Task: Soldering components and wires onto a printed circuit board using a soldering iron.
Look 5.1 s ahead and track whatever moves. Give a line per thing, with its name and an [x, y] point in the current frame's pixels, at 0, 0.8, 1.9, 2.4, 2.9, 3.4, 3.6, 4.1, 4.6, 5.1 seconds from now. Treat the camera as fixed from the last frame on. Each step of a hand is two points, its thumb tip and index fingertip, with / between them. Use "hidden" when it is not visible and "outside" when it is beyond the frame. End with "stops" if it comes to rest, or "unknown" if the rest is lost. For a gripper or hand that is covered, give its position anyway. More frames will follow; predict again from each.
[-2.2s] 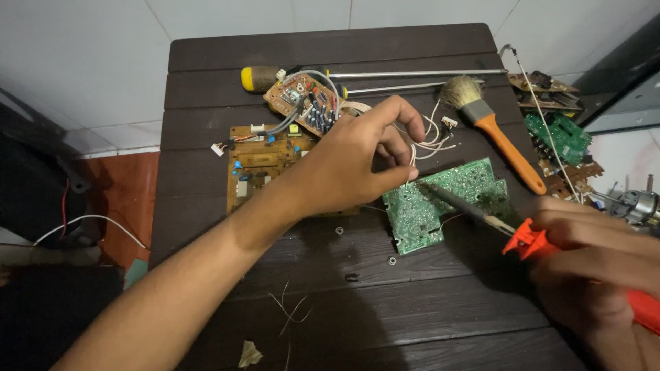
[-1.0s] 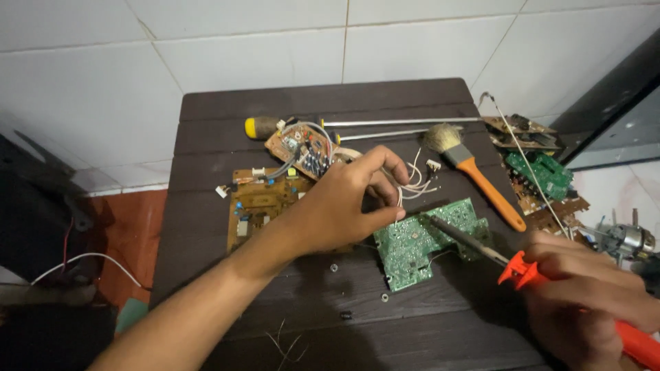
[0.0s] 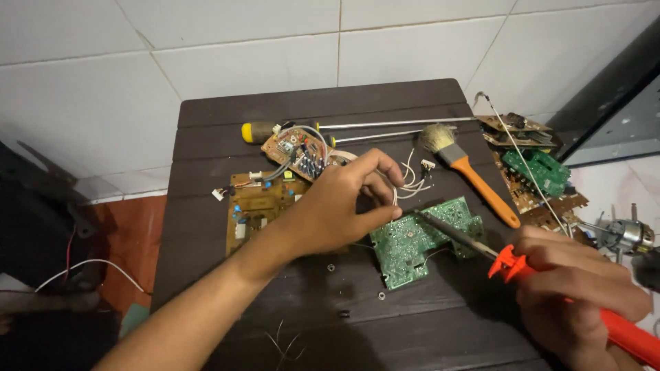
orange-handled soldering iron: [514, 266] [537, 260] [538, 254] [537, 255] [502, 274] [492, 275] stops
white ribbon cable with split wire ends: [395, 191] [398, 191] [409, 187] [402, 189] stops
left hand: [399, 213]/[399, 187] [412, 198]/[410, 188] [395, 191]/[400, 196] [393, 188]/[378, 209] [394, 192]/[373, 212] stops
right hand: [584, 313]/[523, 303] [630, 319]/[548, 298] [637, 308]/[552, 290] [636, 310]/[554, 292] [578, 327]/[519, 312] [555, 324]/[505, 307] [552, 321]/[504, 308] [566, 319]/[514, 309] [559, 316]/[510, 306] [551, 315]/[505, 308]

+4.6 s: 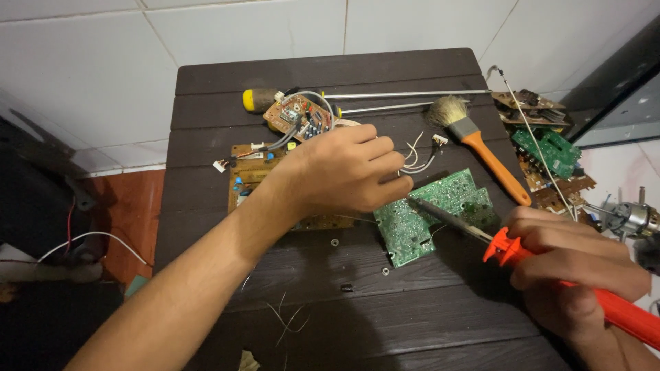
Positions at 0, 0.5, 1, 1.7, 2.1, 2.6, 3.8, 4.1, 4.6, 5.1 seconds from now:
orange-handled soldering iron: [507, 248] [505, 249] [505, 250] [504, 250] [507, 249] [508, 247] [510, 248] [512, 247] [520, 241] [535, 237]
right hand: [579, 293]/[520, 284] [571, 292]/[515, 286] [578, 296]/[519, 285] [572, 296]/[516, 285] [579, 297]/[519, 283] [581, 297]/[518, 286] [581, 294]/[520, 287] [586, 296]/[522, 283] [599, 285]/[531, 282] [629, 288]/[541, 276]

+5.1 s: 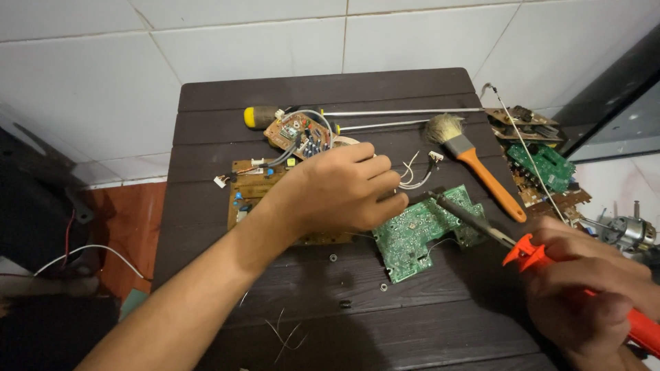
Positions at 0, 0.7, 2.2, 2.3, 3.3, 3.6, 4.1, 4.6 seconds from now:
orange-handled soldering iron: [529, 255] [535, 249] [543, 244] [544, 244] [525, 256] [521, 257] [518, 257] [506, 265]
white ribbon cable with split wire ends: [403, 182] [405, 181] [395, 190] [395, 186] [391, 197] [389, 205] stops
left hand: [393, 180]/[369, 205] [394, 177]/[370, 203] [413, 193]/[415, 186] [412, 192]/[415, 184] [389, 171]/[413, 179] [386, 177]/[390, 191] [388, 171]/[398, 192] [387, 173]/[396, 195]
right hand: [620, 307]/[536, 293] [622, 295]/[539, 285] [640, 296]/[549, 280] [640, 296]/[551, 281] [614, 310]/[539, 289] [607, 310]/[533, 291] [596, 306]/[528, 289] [585, 318]/[521, 300]

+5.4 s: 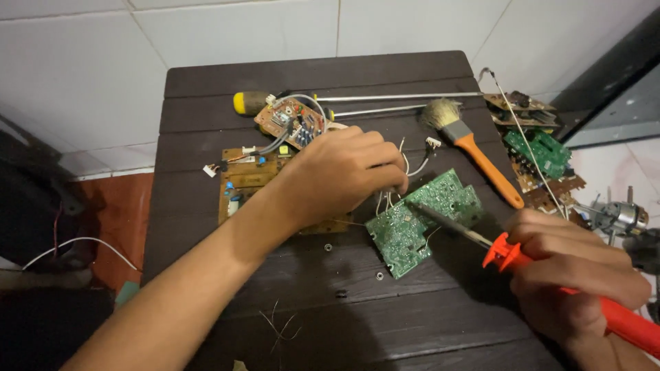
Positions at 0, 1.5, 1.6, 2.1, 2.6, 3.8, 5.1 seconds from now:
orange-handled soldering iron: [506, 255] [482, 179] [482, 179] [495, 187] [504, 264] stops
white ribbon cable with split wire ends: [388, 196] [386, 201] [386, 201] [386, 206] [388, 203] [401, 154] [402, 154]
left hand: [397, 171]/[396, 187] [390, 174]/[392, 189] [390, 175]/[392, 189] [388, 172]/[391, 192] [395, 171]/[389, 189] [396, 166]/[379, 194] [392, 165]/[379, 195]
right hand: [588, 305]/[522, 292] [434, 226]/[475, 203] [433, 227]/[474, 204] [457, 224]/[488, 215] [547, 298]/[521, 305] [545, 289]/[519, 304] [547, 296]/[520, 303]

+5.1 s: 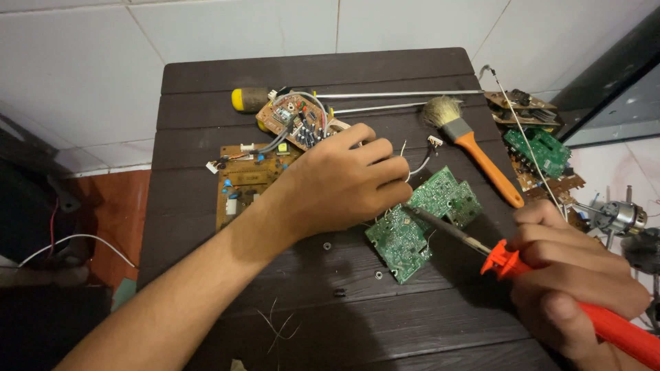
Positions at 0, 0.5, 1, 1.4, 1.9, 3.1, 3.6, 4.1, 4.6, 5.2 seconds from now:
orange-handled soldering iron: [505, 262] [502, 263] [499, 263] [507, 264] [501, 263] [504, 264] [507, 263] [540, 251] [548, 237] [543, 239]
white ribbon cable with split wire ends: [402, 153] [402, 153] [402, 152] [404, 153] [404, 152] [403, 153] [403, 153] [404, 154] [387, 190] [374, 167]
left hand: [392, 164]/[378, 194] [394, 167]/[380, 194] [395, 167]/[379, 192] [393, 164]/[378, 195] [396, 165]/[378, 194] [396, 165]/[375, 196] [394, 165]/[377, 195] [395, 164]/[376, 197] [401, 162]/[408, 167] [399, 182]/[361, 227]
right hand: [549, 299]/[521, 305] [544, 300]/[515, 305] [538, 300]/[514, 305] [551, 300]/[527, 305] [544, 295]/[517, 304] [547, 299]/[522, 305] [553, 302]/[520, 304] [609, 301]/[553, 284] [617, 280]/[559, 271] [606, 273]/[547, 272]

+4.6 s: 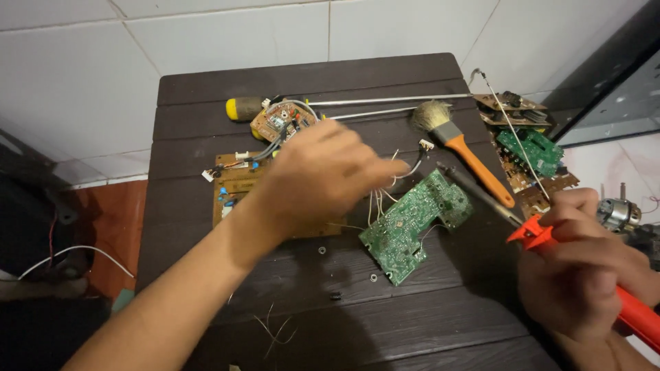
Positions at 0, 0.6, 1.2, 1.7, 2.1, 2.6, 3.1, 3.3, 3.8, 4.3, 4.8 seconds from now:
orange-handled soldering iron: [535, 235] [529, 236] [522, 239] [495, 252] [485, 254] [484, 254] [485, 254] [485, 255] [483, 255] [483, 254] [499, 249]
white ribbon cable with split wire ends: [378, 193] [366, 170] [372, 164] stops
left hand: [391, 165]/[397, 170] [390, 185]/[355, 230] [395, 185]/[387, 204] [383, 187]/[374, 208] [385, 189]/[374, 203] [385, 191]/[373, 206] [387, 193]/[372, 208] [386, 194]/[373, 209] stops
right hand: [601, 275]/[548, 268] [588, 268]/[536, 269] [589, 279]/[533, 268] [541, 284]/[513, 292] [528, 287]/[500, 293] [529, 291]/[500, 293] [527, 285]/[499, 292] [533, 288]/[504, 294] [527, 287]/[499, 293] [529, 290]/[500, 295] [555, 287]/[516, 290]

